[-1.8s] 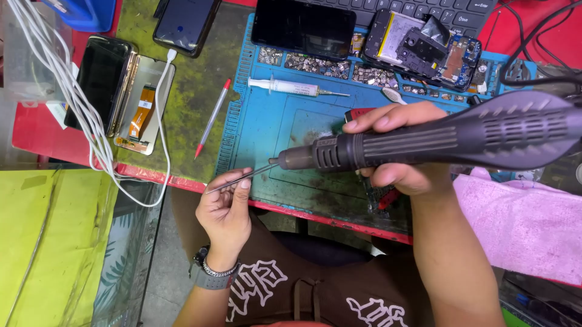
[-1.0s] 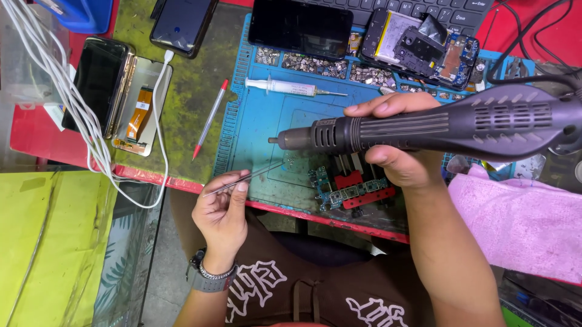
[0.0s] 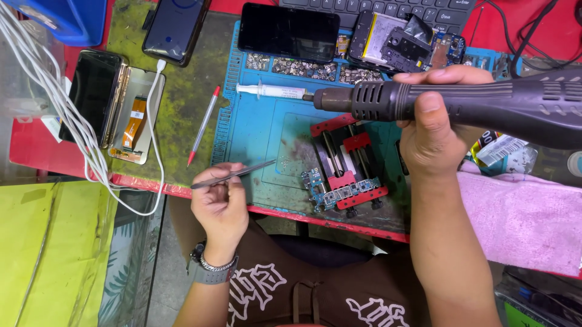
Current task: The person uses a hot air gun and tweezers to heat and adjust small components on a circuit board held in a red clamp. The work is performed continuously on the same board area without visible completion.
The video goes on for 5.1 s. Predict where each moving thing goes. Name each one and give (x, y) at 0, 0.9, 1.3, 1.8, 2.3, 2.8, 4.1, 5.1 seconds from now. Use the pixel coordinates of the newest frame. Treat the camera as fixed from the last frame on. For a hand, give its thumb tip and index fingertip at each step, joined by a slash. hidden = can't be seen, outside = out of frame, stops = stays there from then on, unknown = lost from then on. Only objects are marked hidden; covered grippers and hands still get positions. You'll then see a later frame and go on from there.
metal tweezers: (233, 174) (239, 163) (222, 170) (217, 174) (230, 181) (242, 189) stops
left hand: (233, 177)/(225, 174) (261, 165)/(252, 160) (246, 168)/(232, 165) (237, 182)/(249, 174) (253, 198)/(276, 173) (295, 204)/(288, 159) (292, 210)/(285, 166) (274, 195)/(263, 150)
right hand: (430, 95)/(442, 77) (422, 96)/(437, 78) (424, 95)/(437, 77) (428, 88)/(438, 75) (424, 85)/(436, 73) stops

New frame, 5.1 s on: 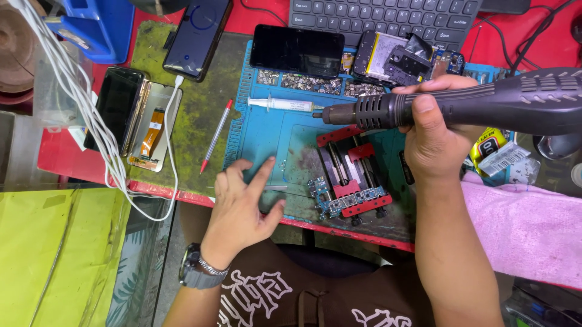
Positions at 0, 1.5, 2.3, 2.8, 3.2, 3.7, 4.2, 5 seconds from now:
black hot air gun: (455, 106) (452, 109) (470, 116) (482, 115) (476, 112) (462, 109) (461, 112) (493, 123)
metal tweezers: (247, 187) (289, 214) (277, 211) (240, 207) (330, 213) (344, 202) (352, 198) (315, 196)
left hand: (281, 202)/(272, 159) (324, 228)/(303, 218) (293, 217)/(273, 200) (241, 213)/(240, 202) (327, 224)/(323, 217) (327, 211)/(319, 210) (332, 208)/(324, 208) (325, 209)/(325, 202)
right hand: (421, 97)/(433, 88) (434, 98)/(435, 95) (441, 107)/(436, 108) (457, 110)/(452, 107) (438, 118)/(442, 112) (419, 113)/(427, 115) (418, 113)/(424, 118) (455, 120)/(474, 108)

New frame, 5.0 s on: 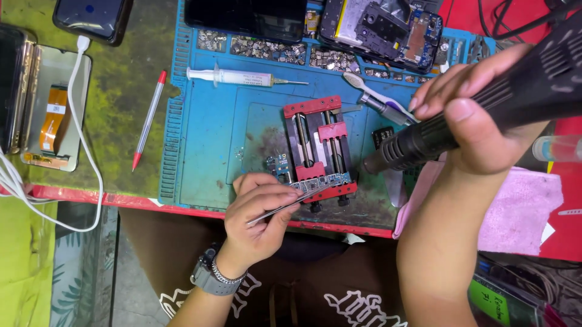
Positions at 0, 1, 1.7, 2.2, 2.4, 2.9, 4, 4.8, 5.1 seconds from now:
black hot air gun: (496, 102) (459, 105) (449, 102) (443, 104) (447, 101) (450, 103) (451, 103) (454, 100) (455, 99)
metal tweezers: (286, 205) (300, 202) (304, 201) stops
left hand: (296, 205)/(295, 198) (306, 202)/(303, 198) stops
right hand: (451, 98)/(472, 83) (411, 112)/(429, 96) (398, 110)/(414, 99) (393, 117)/(407, 103) (398, 114)/(411, 102) (405, 108)/(418, 98) (400, 112)/(416, 99) stops

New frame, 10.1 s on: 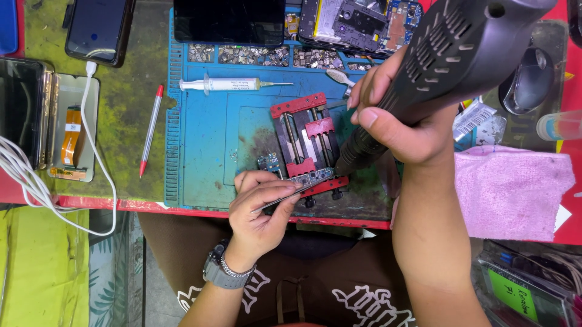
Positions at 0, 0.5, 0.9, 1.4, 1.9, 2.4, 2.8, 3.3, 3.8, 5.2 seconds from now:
black hot air gun: (413, 90) (424, 87) (436, 77) (432, 77) (429, 78) (432, 78) (431, 79) (434, 81) (426, 87) (411, 90)
metal tweezers: (292, 194) (291, 194) (191, 182) (189, 186) (186, 186) (189, 191) (188, 182) (189, 195) (294, 199) (293, 197)
left hand: (298, 195)/(293, 188) (295, 196)/(290, 190) (198, 183)/(189, 177) (191, 189)/(184, 185) (191, 187)/(185, 184) (195, 192)/(189, 189) (194, 183)/(188, 180) (196, 197)/(187, 193) (298, 199)/(293, 195) (299, 198)/(294, 191)
right hand: (362, 112)/(376, 96) (373, 107)/(388, 89) (390, 87)/(401, 74) (384, 88)/(399, 76) (382, 89)/(397, 77) (382, 91)/(395, 77) (382, 92)/(396, 78) (385, 91)/(399, 79) (376, 101)/(390, 84) (364, 110)/(378, 92)

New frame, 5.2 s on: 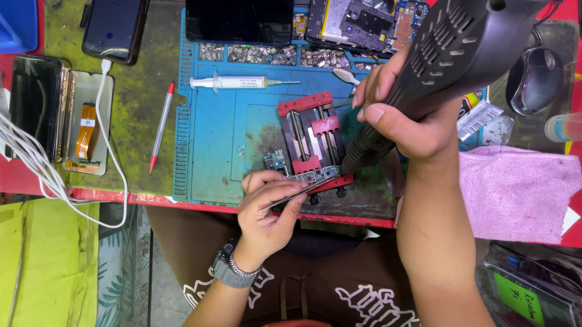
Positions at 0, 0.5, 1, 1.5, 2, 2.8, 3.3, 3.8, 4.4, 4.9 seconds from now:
black hot air gun: (416, 89) (418, 86) (418, 88) (416, 88) (416, 87) (420, 87) (421, 87) (422, 88) (423, 79) (423, 81)
metal tweezers: (297, 193) (297, 195) (298, 193) (298, 193) (298, 193) (298, 192) (298, 192) (299, 192) (271, 199) (198, 185)
left hand: (304, 195)/(299, 188) (304, 195)/(299, 188) (303, 195)/(298, 188) (303, 195)/(298, 189) (303, 195)/(299, 189) (302, 194)/(298, 188) (303, 194)/(299, 188) (303, 194)/(299, 188) (276, 201)/(271, 195) (201, 187)/(194, 183)
right hand: (368, 108)/(382, 91) (370, 106)/(385, 88) (370, 107)/(385, 89) (368, 108)/(381, 93) (369, 108)/(383, 91) (372, 106)/(386, 88) (373, 103)/(388, 87) (372, 103)/(388, 87) (381, 95)/(394, 81) (380, 93)/(393, 80)

